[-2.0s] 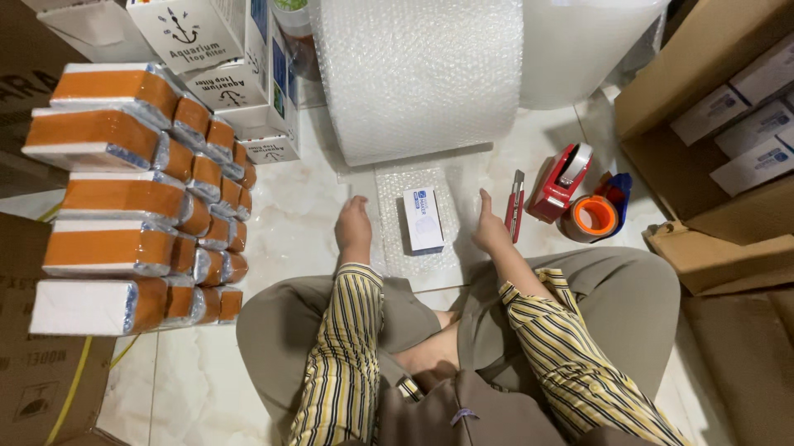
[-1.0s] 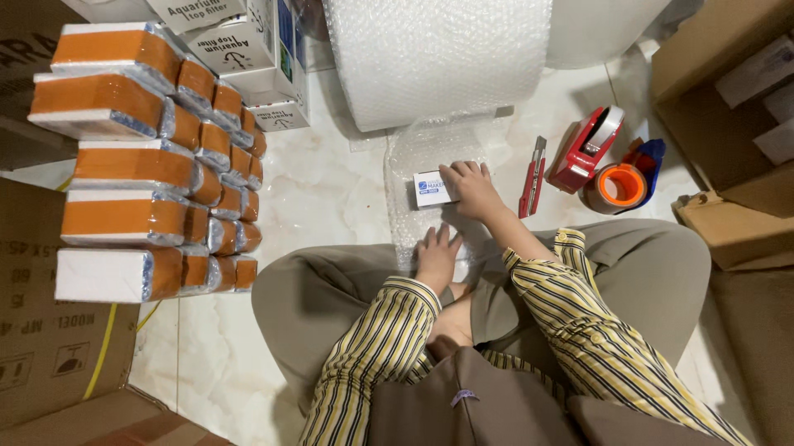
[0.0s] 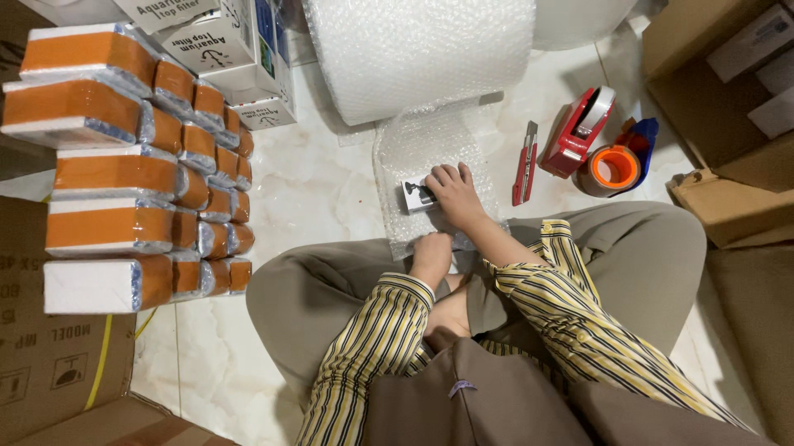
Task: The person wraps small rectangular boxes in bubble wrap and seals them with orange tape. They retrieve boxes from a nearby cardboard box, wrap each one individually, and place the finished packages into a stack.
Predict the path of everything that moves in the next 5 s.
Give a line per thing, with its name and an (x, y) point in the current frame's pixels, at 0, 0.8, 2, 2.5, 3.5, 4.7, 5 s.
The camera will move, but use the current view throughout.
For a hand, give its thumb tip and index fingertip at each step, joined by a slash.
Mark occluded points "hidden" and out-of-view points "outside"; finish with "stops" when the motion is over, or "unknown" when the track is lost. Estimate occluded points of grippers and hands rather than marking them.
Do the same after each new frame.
small white and blue box: (429, 193) (434, 190) (428, 196) (437, 190) (429, 197) (435, 238) (437, 242)
bubble wrap sheet: (433, 181) (427, 161) (432, 182) (430, 163) (429, 165) (442, 209) (446, 213)
left hand: (443, 251)/(450, 256) (434, 191)/(432, 192) (455, 264)/(454, 264) (438, 196)/(437, 197) (432, 184)/(434, 184) (432, 225)/(447, 206) (440, 223)/(442, 190)
right hand: (435, 198)/(430, 192) (444, 188)/(444, 186) (448, 216)/(421, 191) (447, 197)/(452, 192) (430, 220)/(432, 198) (433, 251)/(429, 228) (432, 256)/(428, 233)

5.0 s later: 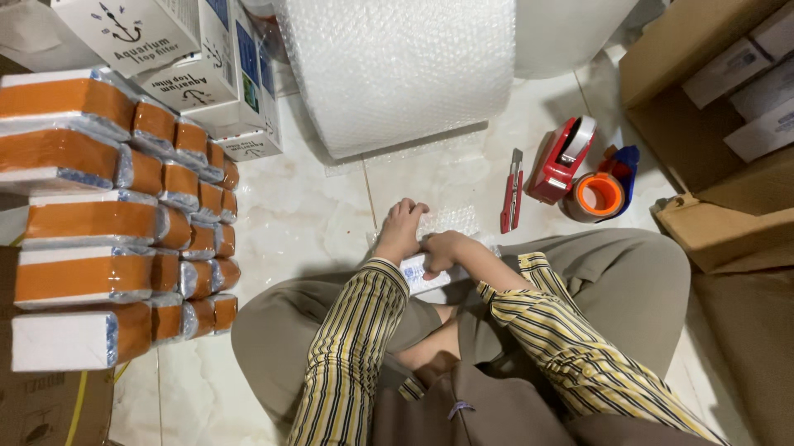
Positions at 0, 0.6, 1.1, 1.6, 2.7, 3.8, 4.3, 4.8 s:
small white and blue box: (426, 271) (415, 244) (403, 242) (404, 240) (414, 232) (411, 221) stops
bubble wrap sheet: (434, 243) (419, 218) (411, 222) (411, 229) (410, 232) (410, 218) stops
left hand: (428, 250)/(430, 217) (415, 199)/(412, 201) (413, 205)/(407, 202) (419, 224)/(409, 222) (407, 255)/(419, 234) (404, 229)/(412, 222) stops
right hand: (421, 286)/(417, 261) (419, 267)/(411, 224) (415, 264)/(403, 231) (413, 261)/(405, 232) (426, 237)/(412, 226) (414, 220)/(418, 225) (568, 174)/(570, 180) (553, 192)/(567, 193)

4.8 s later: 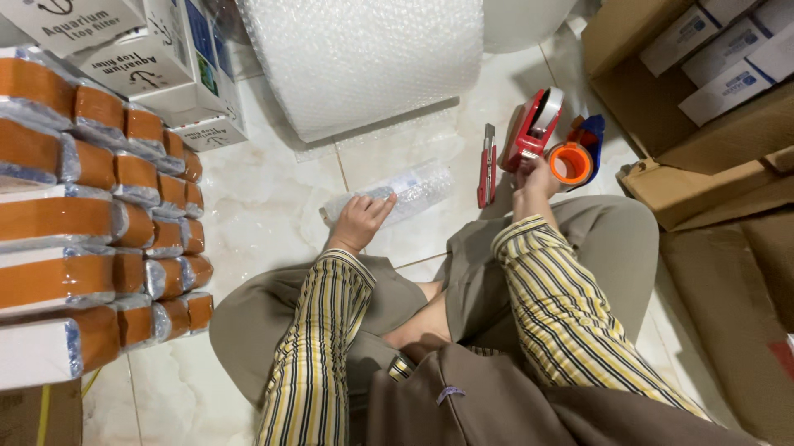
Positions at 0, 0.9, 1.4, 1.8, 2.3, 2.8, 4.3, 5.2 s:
small white and blue box: (395, 198) (386, 204) (383, 203) (374, 194) (375, 184) (377, 185) (397, 196) (402, 206)
bubble wrap sheet: (392, 197) (386, 202) (383, 202) (365, 191) (371, 176) (373, 179) (397, 191) (402, 206)
left hand: (388, 209)/(398, 201) (388, 210)/(382, 216) (384, 217)/(382, 213) (380, 225)/(363, 230) (382, 207)/(351, 202) (375, 208)/(350, 185) (398, 188)/(386, 193) (407, 208)/(396, 204)
right hand: (530, 166)/(543, 166) (382, 200)/(404, 208) (392, 206)/(392, 197) (376, 221)/(387, 180) (382, 214)/(399, 182) (378, 218)/(400, 167) (406, 186)/(416, 190) (407, 205)/(415, 200)

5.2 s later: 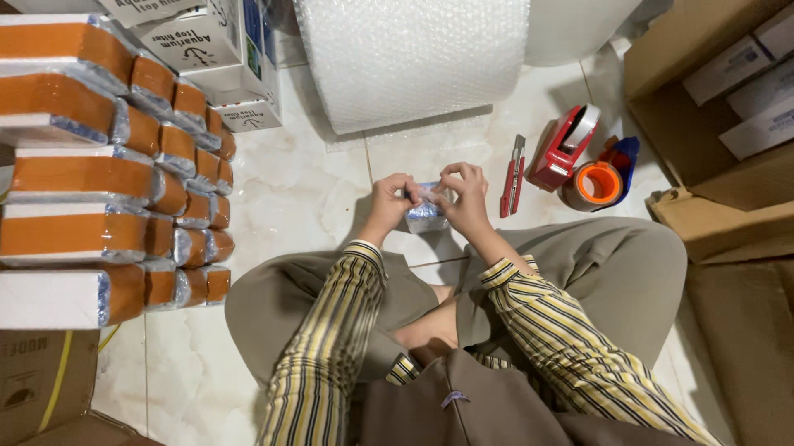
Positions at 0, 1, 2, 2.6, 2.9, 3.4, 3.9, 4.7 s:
small white and blue box: (426, 206) (427, 203) (423, 203) (422, 203) (424, 200) (402, 205) (411, 206) (417, 187)
bubble wrap sheet: (426, 206) (429, 204) (423, 203) (422, 203) (424, 200) (403, 203) (411, 201) (417, 185)
left hand: (431, 208)/(421, 204) (426, 216)/(432, 215) (424, 224)/(424, 226) (433, 231)/(424, 212) (435, 226)/(433, 199) (399, 231)/(383, 205) (415, 206)/(393, 186) (427, 212)/(404, 180)
right hand: (431, 206)/(439, 202) (561, 164)/(566, 165) (421, 210)/(424, 216) (428, 213)/(444, 217) (438, 230)/(447, 230) (427, 211)/(405, 230) (413, 215)/(425, 198) (427, 208)/(436, 172)

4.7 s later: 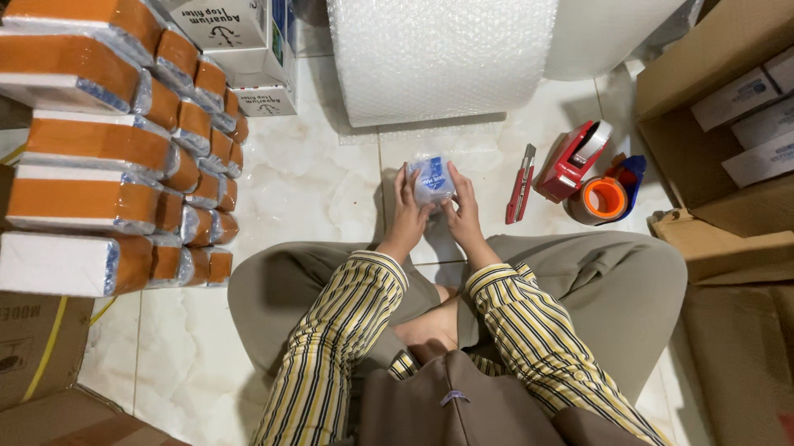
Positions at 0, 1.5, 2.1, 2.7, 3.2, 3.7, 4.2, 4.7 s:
small white and blue box: (431, 181) (435, 191) (447, 181) (446, 185) (447, 183) (447, 189) (445, 183) (425, 176)
bubble wrap sheet: (431, 180) (435, 191) (447, 181) (446, 185) (447, 183) (447, 189) (445, 183) (427, 179)
left hand: (437, 207)/(419, 174) (445, 193)/(445, 186) (449, 199)/(453, 181) (442, 200)/(445, 191) (443, 196)/(449, 189) (448, 204)/(439, 195) (440, 200)/(441, 176) (407, 171)/(414, 158)
right hand: (440, 203)/(451, 168) (442, 188)/(449, 188) (449, 193)/(453, 191) (574, 169)/(575, 177) (517, 199)/(516, 197) (440, 186)/(451, 203) (482, 206)/(502, 203) (619, 211)/(637, 209)

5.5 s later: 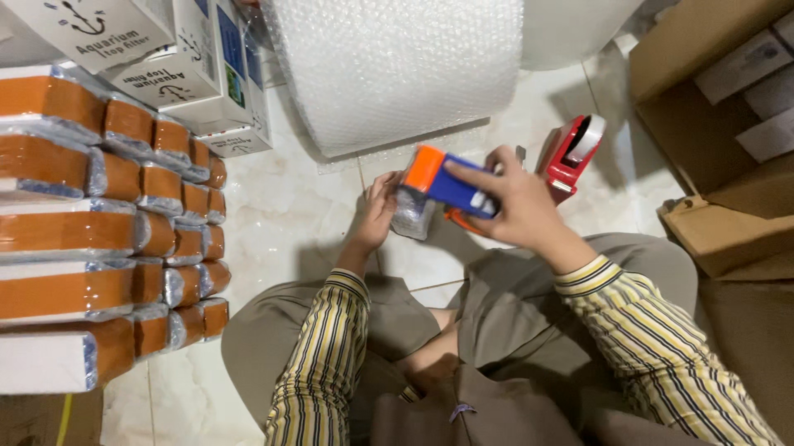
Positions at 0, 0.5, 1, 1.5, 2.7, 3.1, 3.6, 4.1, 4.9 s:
small white and blue box: (411, 208) (417, 217) (423, 227) (375, 212) (377, 204) (348, 195) (384, 205) (379, 209) (353, 212)
bubble wrap sheet: (411, 211) (417, 219) (423, 227) (375, 212) (377, 206) (348, 195) (384, 205) (379, 209) (353, 212)
blue and orange packing tape dispenser: (453, 186) (464, 195) (457, 224) (442, 233) (403, 207) (410, 217) (446, 225) (425, 228) (651, 151)
left hand: (396, 202)/(406, 181) (410, 206)/(420, 193) (456, 284)/(436, 191) (370, 234)/(364, 187) (375, 223)/(384, 182) (394, 250)/(398, 190) (383, 228)/(389, 186) (385, 232)/(386, 187) (361, 236)/(334, 197)
right hand: (461, 224)/(450, 174) (475, 226)/(453, 187) (473, 263)/(437, 221) (455, 266)/(432, 231) (409, 239)/(395, 198) (426, 249)/(404, 211) (457, 258)/(431, 217) (440, 265)/(414, 225) (653, 170)/(671, 117)

